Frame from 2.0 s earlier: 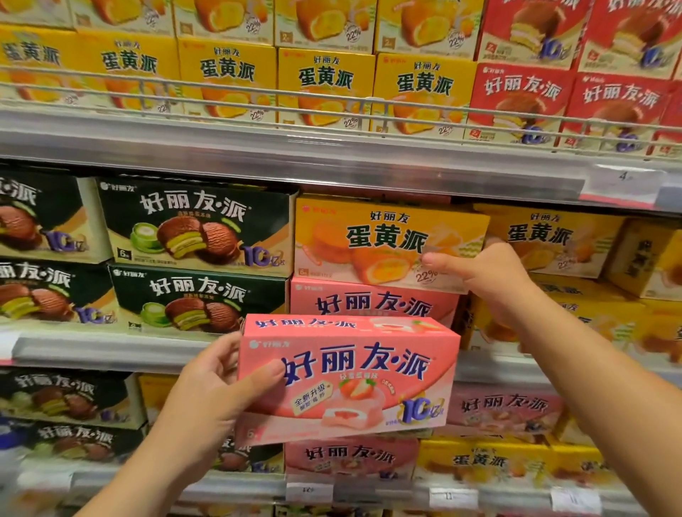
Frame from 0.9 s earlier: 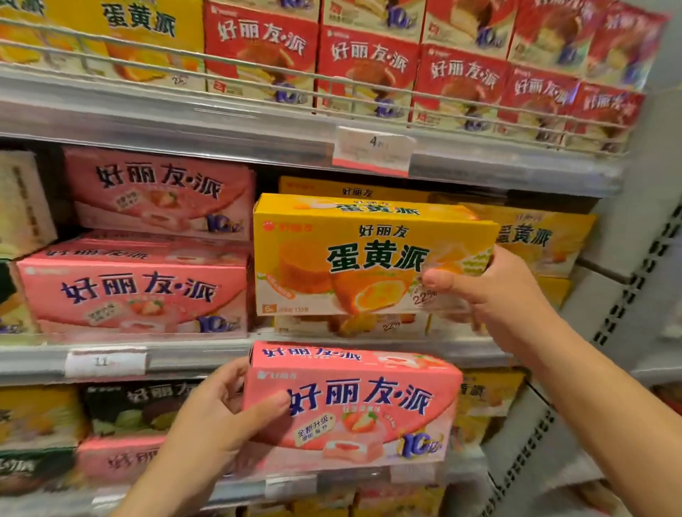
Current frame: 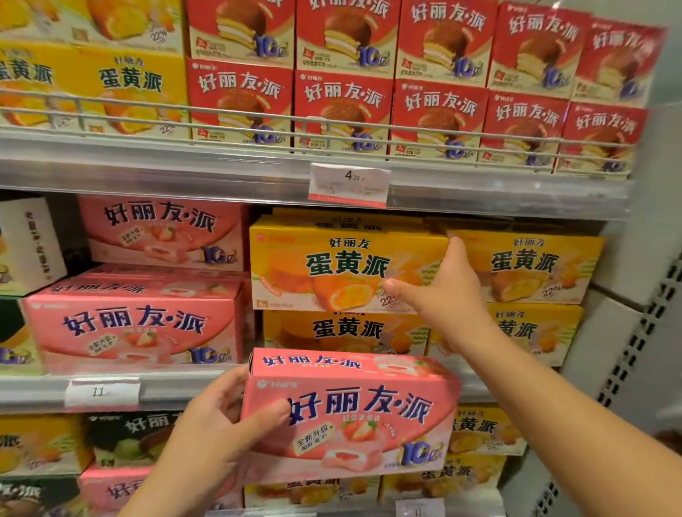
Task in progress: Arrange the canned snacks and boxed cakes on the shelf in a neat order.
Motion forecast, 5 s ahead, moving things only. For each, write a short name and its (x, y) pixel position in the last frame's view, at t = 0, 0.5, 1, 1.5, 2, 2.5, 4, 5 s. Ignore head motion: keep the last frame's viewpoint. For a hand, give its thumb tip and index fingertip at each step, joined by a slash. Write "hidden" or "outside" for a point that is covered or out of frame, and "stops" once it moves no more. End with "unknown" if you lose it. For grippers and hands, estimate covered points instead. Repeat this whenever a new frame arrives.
pink strawberry pie box: (350, 419) (353, 419) (340, 404) (274, 413) (105, 348) (115, 258) (141, 246) (141, 246)
dark green matcha pie box: (130, 437) (130, 437) (130, 437) (130, 437) (130, 437) (130, 437) (130, 437) (172, 438)
left hand: (284, 418)/(279, 372) (290, 416)/(286, 370) (275, 397)/(268, 357) (207, 422)/(207, 377) outside (48, 410)/(42, 352) (47, 454)/(50, 389) (115, 463)/(107, 435)
right hand: (382, 280)/(432, 236) (349, 290)/(366, 224) (362, 289)/(377, 221) (294, 405)/(292, 350) (106, 359)/(138, 284) (110, 268)/(138, 211) (248, 438)/(235, 373) (247, 439)/(235, 373)

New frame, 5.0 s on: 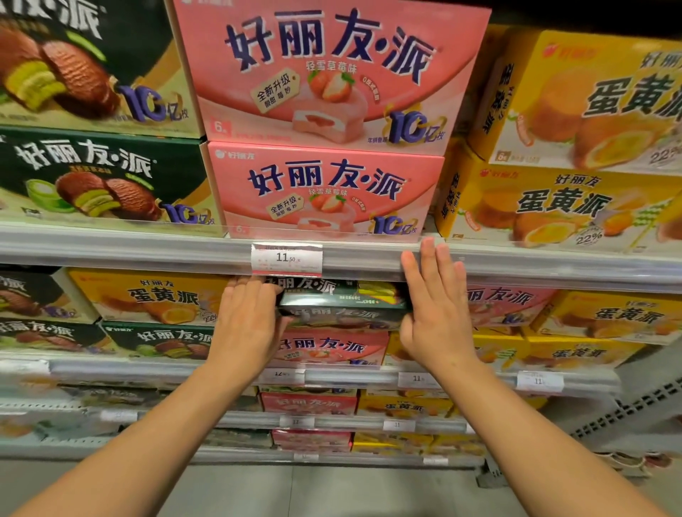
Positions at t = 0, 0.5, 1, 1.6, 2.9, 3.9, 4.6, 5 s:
dark green matcha pie box: (341, 305) (339, 352) (245, 418) (101, 414) (105, 408) (186, 297) stops
yellow egg-yolk pie box: (155, 298) (155, 298) (155, 298) (155, 298) (130, 357) (138, 439) (155, 428) (174, 450)
left hand: (285, 322)/(275, 298) (289, 371)/(273, 319) (175, 436)/(142, 399) (15, 439)/(18, 405) (35, 422)/(23, 377) (120, 304)/(85, 265) (119, 316)/(124, 275) (76, 333)/(107, 320)
right hand: (420, 311)/(414, 247) (394, 352)/(436, 296) (304, 393)/(317, 361) (154, 384)/(189, 359) (206, 351)/(222, 336) (216, 448)/(246, 420) (226, 446)/(260, 414) (247, 476)/(284, 444)

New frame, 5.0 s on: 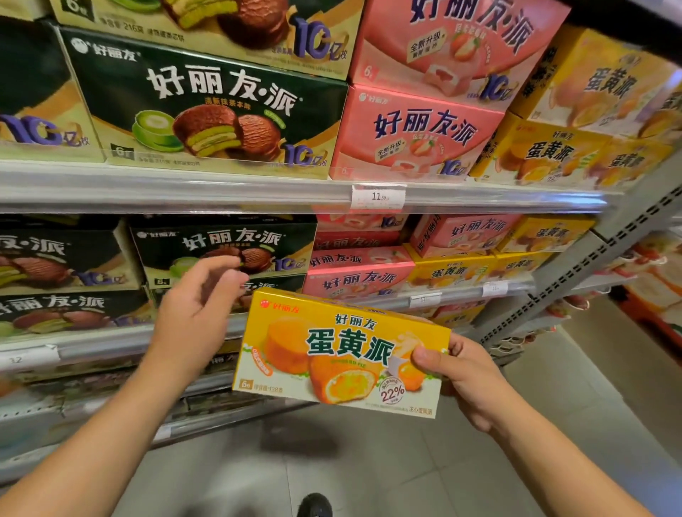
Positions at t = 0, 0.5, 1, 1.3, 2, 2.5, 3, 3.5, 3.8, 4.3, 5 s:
yellow egg-yolk pie box: (343, 355) (457, 355) (561, 313) (553, 291) (549, 285) (528, 291) (491, 302) (491, 302) (498, 291) (489, 241) (464, 240)
pink strawberry pie box: (469, 235) (469, 235) (469, 235) (469, 235) (465, 234) (415, 241) (385, 241) stops
left hand: (237, 271)/(247, 260) (417, 327)/(396, 306) (537, 302)/(502, 273) (527, 271)/(486, 245) (437, 237)/(430, 237) (383, 245)/(371, 230) (357, 251)/(348, 226) (371, 261)/(379, 232) (377, 254)/(380, 223) (456, 261)/(474, 227) (446, 238)/(456, 214)
right hand: (410, 356)/(403, 340) (515, 362)/(499, 343) (590, 309)/(562, 263) (580, 292)/(547, 260) (585, 282)/(551, 256) (558, 286)/(532, 261) (526, 297)/(494, 265) (530, 298)/(498, 266) (535, 290)/(507, 258) (518, 249)/(511, 218) (481, 235)/(489, 240)

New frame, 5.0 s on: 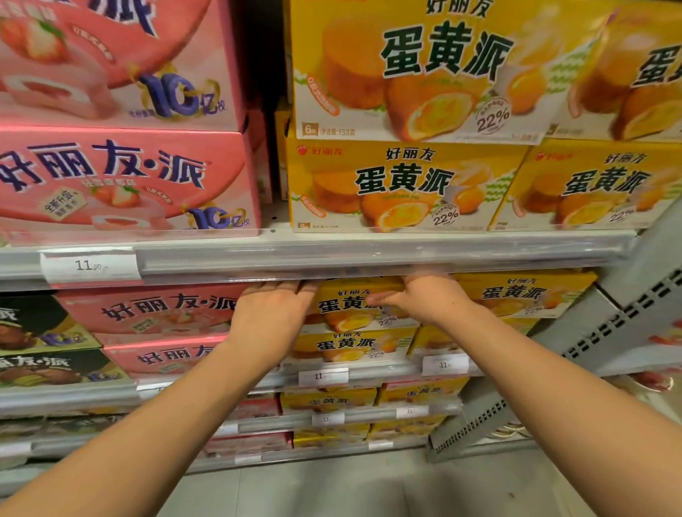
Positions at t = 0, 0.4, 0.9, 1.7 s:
yellow egg-yolk pie box: (514, 295) (514, 295) (505, 296) (499, 296)
left hand: (304, 304)/(321, 269) (287, 308)/(306, 280) (293, 301)/(311, 266) (299, 302)/(311, 262)
right hand: (366, 299)/(397, 303) (419, 317)/(431, 283) (490, 290)/(499, 293) (475, 290)/(486, 277)

